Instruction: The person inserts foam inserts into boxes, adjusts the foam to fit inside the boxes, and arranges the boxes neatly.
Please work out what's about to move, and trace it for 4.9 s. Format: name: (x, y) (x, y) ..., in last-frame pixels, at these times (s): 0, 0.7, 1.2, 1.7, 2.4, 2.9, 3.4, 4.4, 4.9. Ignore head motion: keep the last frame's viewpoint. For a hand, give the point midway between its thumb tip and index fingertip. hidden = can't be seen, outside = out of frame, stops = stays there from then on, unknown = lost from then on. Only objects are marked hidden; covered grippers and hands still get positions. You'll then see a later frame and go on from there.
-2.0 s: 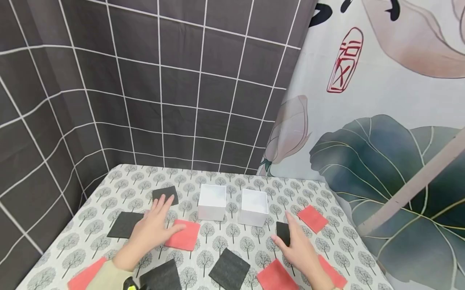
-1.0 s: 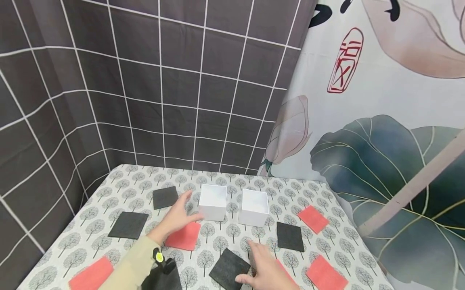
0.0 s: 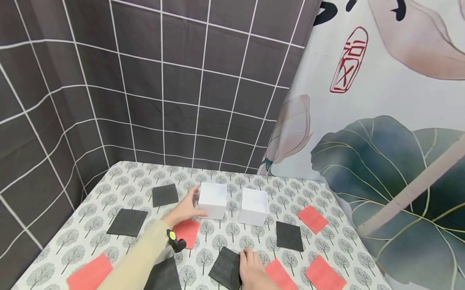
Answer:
black foam square: (228, 268) (226, 269) (228, 258) (230, 243) (232, 223) (228, 212) (224, 204) (215, 192) (213, 193)
right hand: (239, 275) (234, 273) (237, 262) (240, 247) (240, 226) (237, 216) (232, 208) (223, 194) (221, 193)

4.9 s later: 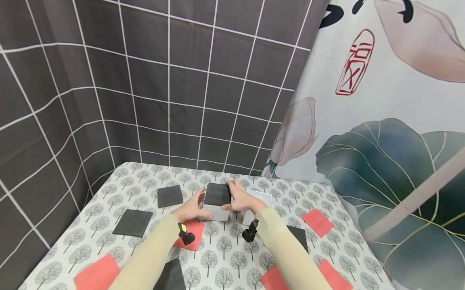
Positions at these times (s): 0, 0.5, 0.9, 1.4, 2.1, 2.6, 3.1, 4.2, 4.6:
right hand: (225, 195) (225, 195) (224, 196) (226, 191) (225, 197) (211, 195) (209, 197) (217, 194) (218, 197)

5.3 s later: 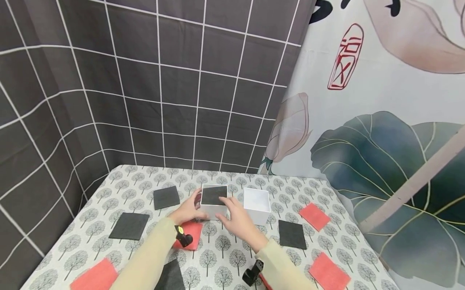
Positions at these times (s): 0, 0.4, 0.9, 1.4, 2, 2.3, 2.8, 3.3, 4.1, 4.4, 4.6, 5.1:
black foam square: (292, 234) (292, 234) (292, 234) (292, 234) (292, 234) (292, 234) (287, 227) (287, 227) (286, 226) (283, 226) (281, 226) (272, 229)
right hand: (220, 207) (226, 212) (237, 217) (253, 222) (274, 223) (285, 223) (295, 229) (294, 234) (296, 237) (295, 235) (292, 236) (282, 233)

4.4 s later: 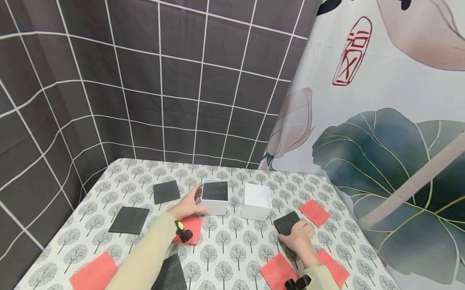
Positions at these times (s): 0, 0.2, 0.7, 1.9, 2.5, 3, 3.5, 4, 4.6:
black foam square: (286, 224) (284, 224) (275, 227) (261, 227) (248, 220) (241, 211) (228, 200) (221, 194) (220, 192)
right hand: (295, 232) (293, 232) (282, 229) (267, 229) (254, 223) (246, 214) (233, 202) (227, 196) (225, 193)

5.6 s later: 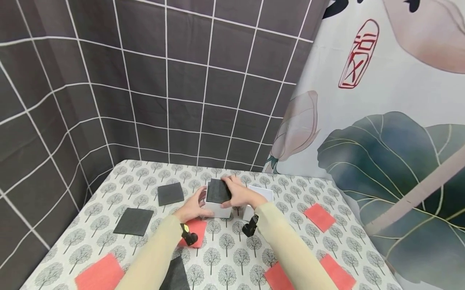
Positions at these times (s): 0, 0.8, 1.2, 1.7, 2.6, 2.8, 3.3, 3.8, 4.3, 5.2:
right hand: (223, 192) (218, 192) (218, 194) (229, 188) (229, 193) (228, 194) (227, 196) (226, 194) (229, 193) (235, 197)

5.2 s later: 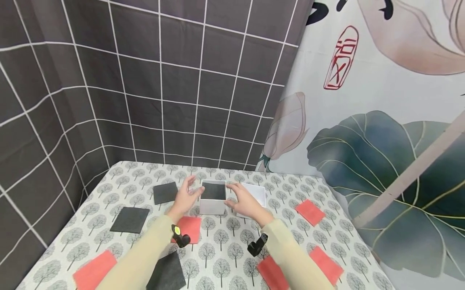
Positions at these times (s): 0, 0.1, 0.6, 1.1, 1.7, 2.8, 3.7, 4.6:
red foam square: (272, 274) (272, 274) (272, 274) (272, 274) (272, 274) (270, 269) (272, 268) (271, 256)
left hand: (202, 182) (203, 180) (223, 178) (245, 185) (249, 193) (248, 200) stops
right hand: (228, 193) (229, 195) (241, 203) (259, 215) (270, 238) (275, 270) (279, 274) (276, 257)

